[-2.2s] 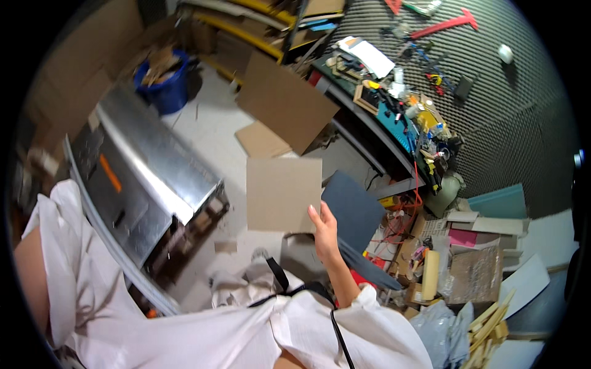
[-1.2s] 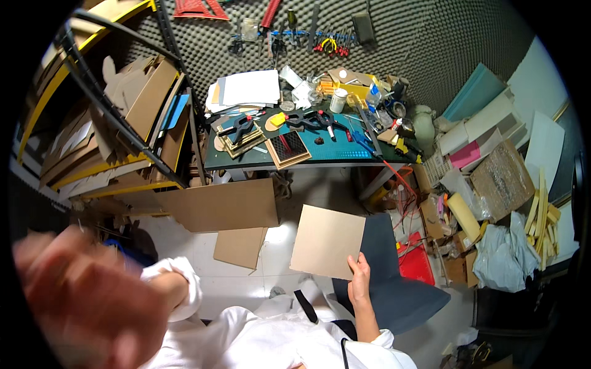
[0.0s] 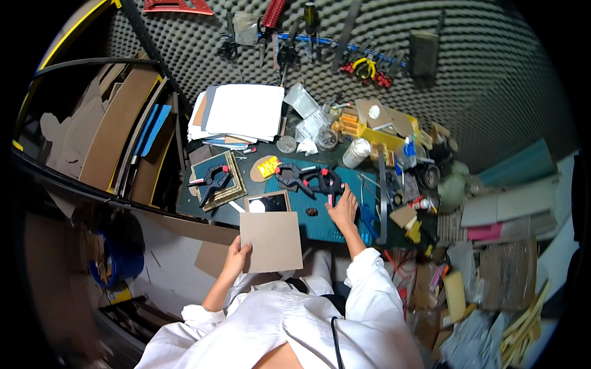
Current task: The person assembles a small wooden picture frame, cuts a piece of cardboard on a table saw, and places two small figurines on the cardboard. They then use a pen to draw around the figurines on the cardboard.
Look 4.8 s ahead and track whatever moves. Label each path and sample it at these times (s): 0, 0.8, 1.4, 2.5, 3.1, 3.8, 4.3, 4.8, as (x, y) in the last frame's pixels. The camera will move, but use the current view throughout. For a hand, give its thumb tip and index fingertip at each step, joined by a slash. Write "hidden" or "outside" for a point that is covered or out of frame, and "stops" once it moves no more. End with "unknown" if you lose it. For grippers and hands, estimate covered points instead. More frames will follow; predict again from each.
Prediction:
square cardboard sheet: (271, 242) (288, 246) (274, 251) (278, 249) (320, 216) (319, 210) stops
brown rock-shaped figurine: (312, 211) (312, 211) (312, 211) (308, 213) (351, 203) (320, 212) stops
small dark carved figurine stand: hidden hidden hidden (308, 217) (351, 207) (322, 217) stops
bunch of black spring clamps: (310, 180) (295, 176) (265, 167) (259, 166) stops
left hand: (250, 243)/(251, 235) (273, 258)/(270, 254) (261, 264)/(258, 261) (262, 258)/(257, 254) (308, 222)/(297, 214) (317, 216)/(315, 209) (318, 217)/(317, 215) (319, 215)/(318, 214)
right hand: (327, 204)/(347, 184) (317, 187)/(320, 165) (277, 161)/(280, 137) (310, 221)/(307, 209) (344, 207)/(347, 200) (317, 221)/(317, 212) (315, 224)/(322, 214) (320, 222)/(324, 215)

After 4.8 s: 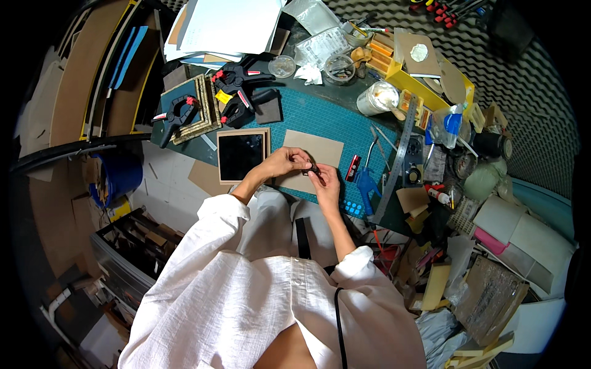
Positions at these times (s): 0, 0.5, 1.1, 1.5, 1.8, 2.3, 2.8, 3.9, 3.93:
brown rock-shaped figurine: (312, 167) (318, 171) (315, 178) (316, 181) (314, 185) (308, 176) (297, 176) (232, 246) (229, 248)
small dark carved figurine stand: (314, 172) (319, 178) (318, 184) (319, 188) (319, 191) (318, 187) (319, 192) (285, 232) (284, 232)
left hand: (308, 166)/(309, 163) (310, 171)/(317, 165) (307, 175)/(314, 168) (306, 182)/(312, 172) (304, 185)/(311, 174) (297, 173)/(308, 170) (279, 162)/(305, 165) (224, 212)/(263, 197) (225, 216)/(262, 199)
right hand: (309, 173)/(317, 165) (316, 182)/(328, 165) (314, 192)/(326, 171) (313, 194)/(330, 171) (313, 200)/(331, 177) (314, 201)/(332, 177) (318, 206)/(336, 180) (283, 251)/(316, 215) (281, 252)/(315, 216)

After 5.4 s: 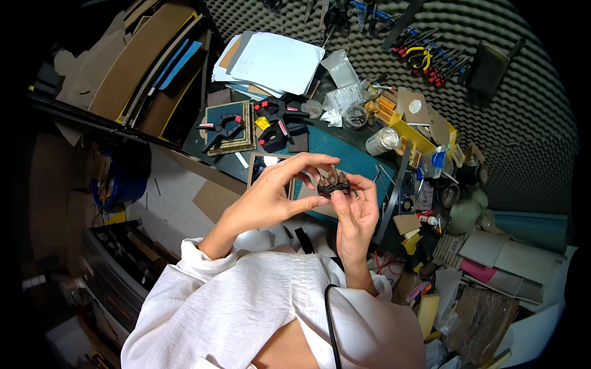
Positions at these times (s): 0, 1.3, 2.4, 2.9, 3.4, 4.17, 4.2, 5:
brown rock-shaped figurine: (332, 179) (340, 184) (319, 187) (326, 182) stops
small dark carved figurine stand: (333, 188) (341, 195) (320, 209) (321, 200) stops
left hand: (325, 208)/(332, 161) (343, 206)/(345, 171) (320, 190)/(318, 185) (326, 184)/(325, 178) (323, 179)/(327, 174) (325, 181)/(326, 175) (325, 181)/(326, 175) (317, 186)/(323, 175)
right hand: (333, 196)/(347, 176) (357, 192)/(330, 180) (320, 208)/(320, 204) (321, 199)/(325, 200) (318, 199)/(326, 199) (318, 204)/(329, 197) stops

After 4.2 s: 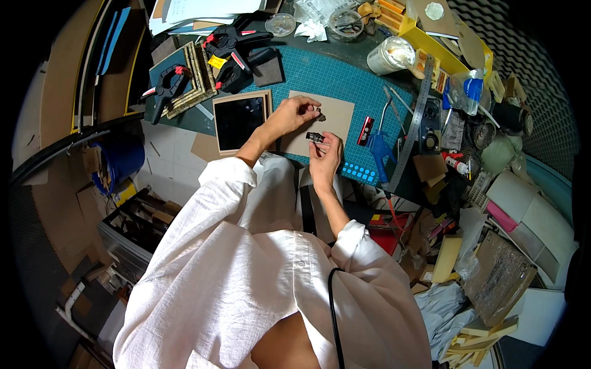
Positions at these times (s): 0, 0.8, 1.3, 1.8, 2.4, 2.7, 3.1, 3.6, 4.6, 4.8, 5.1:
left hand: (316, 114)/(317, 106) (305, 122)/(312, 106) (312, 125)/(316, 108) (315, 125)/(317, 108) (315, 124)/(316, 106) (303, 138)/(301, 126) (307, 143)/(307, 133) (307, 144)/(308, 133) (307, 145)/(309, 131) (305, 146)/(306, 129) (296, 165)/(294, 153)
right hand: (311, 144)/(325, 133) (315, 145)/(320, 133) (310, 144)/(326, 131) (308, 144)/(326, 131) (304, 141)/(325, 140) (305, 142)/(325, 137) (312, 147)/(323, 137) (317, 147)/(324, 139) (317, 147)/(323, 136) (318, 149)/(327, 136) (326, 171)/(330, 165)

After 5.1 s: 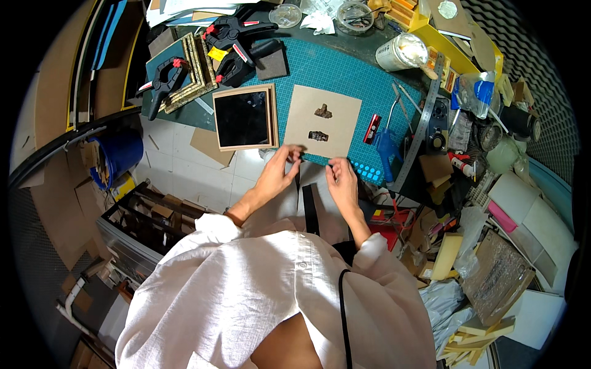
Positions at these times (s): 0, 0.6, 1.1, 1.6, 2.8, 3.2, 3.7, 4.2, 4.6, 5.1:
long steel ruler: (422, 126) (422, 126) (422, 126) (422, 126) (422, 126) (422, 127) (474, 149) (508, 90) hidden hidden
left hand: (299, 162)/(298, 150) (278, 190)/(279, 189) (302, 177)/(300, 174) (296, 158)/(294, 154) (327, 179)/(327, 178) (332, 168)/(331, 166) (314, 168)/(313, 167) (317, 140)/(315, 127) (320, 144)/(309, 114) (296, 143)/(294, 132)
right hand: (329, 169)/(334, 162) (328, 195)/(334, 186) (329, 185)/(338, 173) (336, 160)/(345, 149) (368, 201)/(370, 192) (401, 166)/(419, 162) (446, 200)/(460, 196) (510, 118)/(517, 110) (509, 109)/(515, 99) (483, 125)/(497, 115)

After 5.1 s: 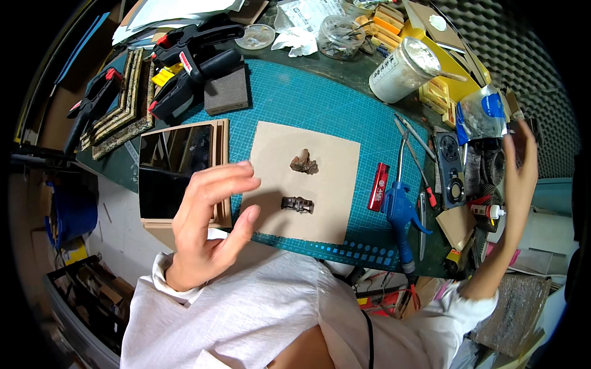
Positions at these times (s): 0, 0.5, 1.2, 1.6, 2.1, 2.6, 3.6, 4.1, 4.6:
wooden picture frame with black panel: (182, 171) (175, 180) (184, 181) (169, 189) outside outside outside stops
silver pen: (418, 138) (418, 138) (418, 138) (418, 138) (418, 138) (418, 138) (418, 138) (416, 138) (425, 123)
left hand: (254, 216)/(250, 190) (209, 250)/(224, 207) (152, 215)/(155, 215) (131, 225)/(137, 221) (124, 3)/(136, 5) outside/(164, 5) (215, 29)/(219, 6) (295, 185)/(308, 143) (292, 184)/(305, 148)
right hand: (504, 133)/(511, 116) (395, 226)/(419, 194) (407, 200)/(434, 176) (408, 207)/(437, 186) (389, 206)/(422, 187) (378, 205)/(405, 187) (378, 206)/(398, 188) (442, 176)/(441, 162) (433, 146)/(437, 144)

